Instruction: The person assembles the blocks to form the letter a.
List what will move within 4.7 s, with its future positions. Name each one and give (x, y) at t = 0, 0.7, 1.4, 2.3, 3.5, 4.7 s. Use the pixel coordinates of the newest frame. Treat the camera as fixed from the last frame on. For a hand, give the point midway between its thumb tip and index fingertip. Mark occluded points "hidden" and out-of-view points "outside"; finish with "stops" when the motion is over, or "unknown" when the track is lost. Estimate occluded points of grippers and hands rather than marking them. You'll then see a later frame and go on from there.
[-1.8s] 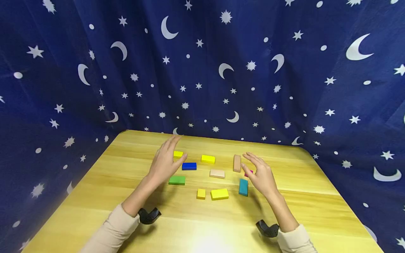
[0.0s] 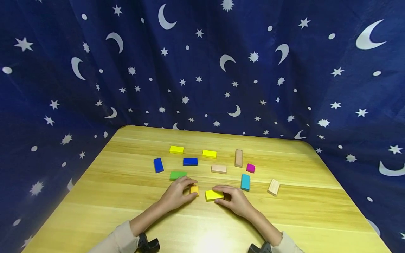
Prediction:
pale natural wood block: (219, 169) (220, 169) (207, 168) hidden hidden hidden
tan natural wood block: (239, 158) (239, 158) (239, 158) (239, 158) (232, 163) (232, 163)
small magenta square block: (251, 168) (251, 168) (251, 168) (251, 168) (243, 172) (232, 178)
left hand: (202, 190) (225, 169) (211, 169) (246, 153) (238, 163) (236, 161)
right hand: (218, 197) (248, 180) (248, 187) (256, 169) (248, 173) (240, 181)

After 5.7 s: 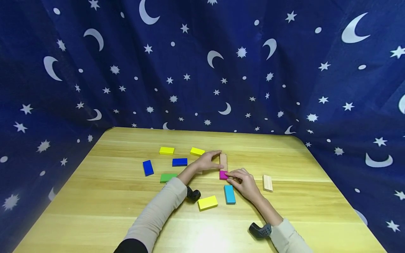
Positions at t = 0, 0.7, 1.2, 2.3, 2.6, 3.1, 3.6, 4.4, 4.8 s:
teal rectangular block: (230, 195) (230, 195) (230, 195) (230, 195) (230, 195) (230, 195) (230, 195) (228, 193) (224, 189)
right hand: (232, 179) (232, 178) (232, 179) (232, 171) (230, 169) stops

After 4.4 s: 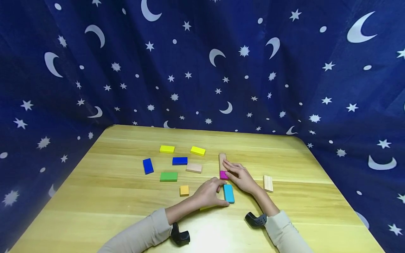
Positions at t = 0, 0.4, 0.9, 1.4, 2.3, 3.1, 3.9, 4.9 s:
left hand: (233, 196) (227, 191) (227, 192) (227, 192) (225, 183) (223, 182) (223, 184) (215, 204)

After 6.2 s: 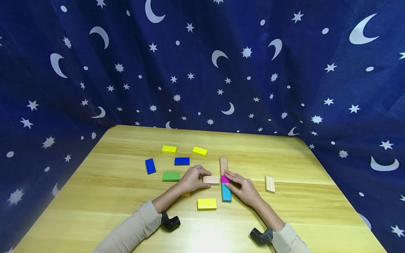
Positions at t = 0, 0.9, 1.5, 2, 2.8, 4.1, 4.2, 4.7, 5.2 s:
dark blue rectangular block: (182, 161) (182, 161) (182, 161) (182, 161) (194, 176) (197, 179) stops
left hand: (215, 182) (216, 180) (201, 164) (184, 160) (198, 179) (199, 166) (199, 160) (205, 150) (202, 153)

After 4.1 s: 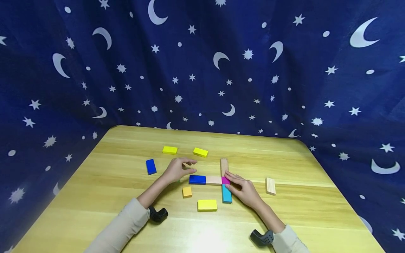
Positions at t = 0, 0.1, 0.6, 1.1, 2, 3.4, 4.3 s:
yellow rectangular block: (201, 152) (201, 152) (201, 152) (200, 153) (213, 162) stops
left hand: (200, 167) (200, 161) (206, 151) (203, 154) (215, 163) (216, 163) (184, 144)

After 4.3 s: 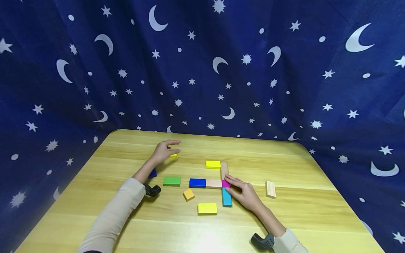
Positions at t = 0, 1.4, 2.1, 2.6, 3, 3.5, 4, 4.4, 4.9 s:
yellow rectangular block: (173, 155) (198, 164) stops
left hand: (184, 147) (200, 165) (201, 166) (201, 165) (200, 164) (188, 166) (179, 183) (181, 185) (181, 191)

